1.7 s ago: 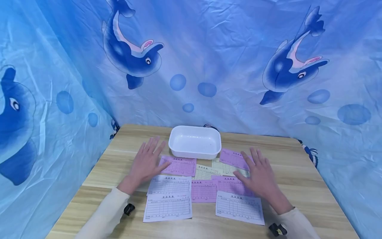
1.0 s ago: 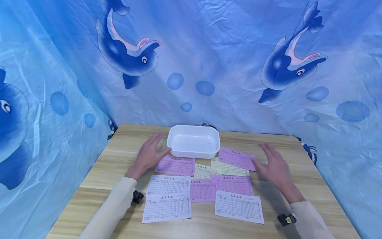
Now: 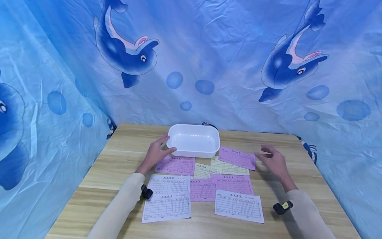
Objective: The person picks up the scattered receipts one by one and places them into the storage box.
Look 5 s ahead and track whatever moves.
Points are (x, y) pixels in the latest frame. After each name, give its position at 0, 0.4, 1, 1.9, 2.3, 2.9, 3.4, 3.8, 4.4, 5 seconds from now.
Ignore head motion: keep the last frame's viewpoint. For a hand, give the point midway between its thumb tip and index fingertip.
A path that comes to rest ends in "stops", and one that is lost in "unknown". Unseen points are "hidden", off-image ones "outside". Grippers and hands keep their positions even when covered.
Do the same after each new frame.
pink receipt: (237, 158) (237, 158) (237, 158) (237, 159) (240, 157) (246, 151) (245, 142) (236, 135) (216, 130) (198, 132)
right hand: (258, 150) (254, 151) (253, 154) (252, 158) (256, 155) (262, 150) (263, 141) (251, 134) (231, 129) (211, 130)

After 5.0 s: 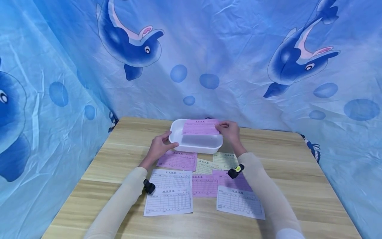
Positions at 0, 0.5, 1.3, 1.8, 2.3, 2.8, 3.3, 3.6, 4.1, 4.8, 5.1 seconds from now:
pink receipt: (201, 127) (193, 132) (192, 139) stops
yellow receipt: (227, 161) (227, 161) (227, 161) (227, 161) (227, 161) (227, 161) (227, 161) (227, 161) (238, 155) (239, 157) (240, 157)
right hand: (214, 126) (205, 129) (201, 131) (209, 124) (230, 126) (250, 138) (249, 151) (247, 154) (246, 157) (247, 159) (249, 158)

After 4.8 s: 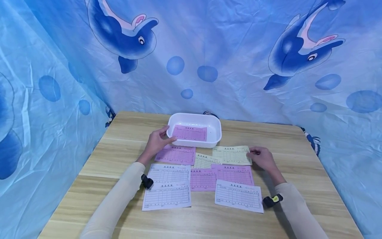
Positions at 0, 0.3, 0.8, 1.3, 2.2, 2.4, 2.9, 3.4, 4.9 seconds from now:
yellow receipt: (232, 155) (233, 155) (240, 153) (245, 147) (244, 131) (240, 128) (227, 121) (210, 117) (188, 127)
right hand: (246, 153) (248, 152) (255, 150) (262, 146) (261, 133) (257, 129) (242, 122) (225, 118) (198, 124)

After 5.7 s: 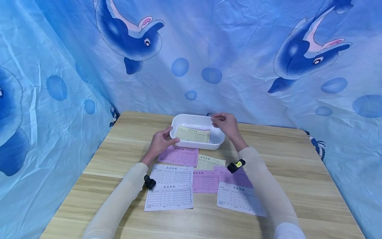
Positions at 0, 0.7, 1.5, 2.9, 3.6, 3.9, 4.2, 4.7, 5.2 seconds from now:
white receipt: (240, 199) (240, 199) (240, 199) (240, 199) (241, 199) (242, 197) (242, 192) (241, 179) (234, 161)
right hand: (209, 117) (238, 126) (254, 165) (259, 194) (258, 197) (258, 195) (258, 190) (258, 178) (251, 161)

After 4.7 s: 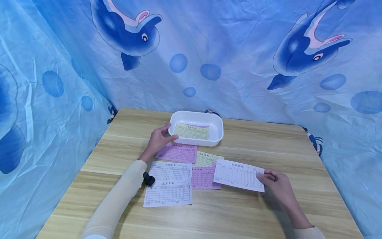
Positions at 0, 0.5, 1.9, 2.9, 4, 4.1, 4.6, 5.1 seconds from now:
white receipt: (239, 175) (233, 158) (208, 122) (191, 126) (192, 132) stops
right hand: (256, 174) (250, 158) (223, 121) (202, 122) (204, 115) (206, 113) (220, 119) (239, 137)

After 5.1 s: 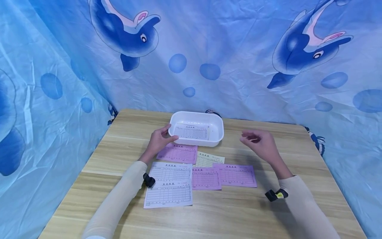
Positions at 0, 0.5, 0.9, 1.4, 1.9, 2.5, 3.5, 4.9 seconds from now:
pink receipt: (235, 175) (235, 175) (235, 175) (235, 175) (234, 176) (235, 175) (239, 166) (228, 136)
right hand: (239, 137) (249, 156) (250, 165) (248, 168) (248, 171) (248, 172) (254, 163) (243, 133)

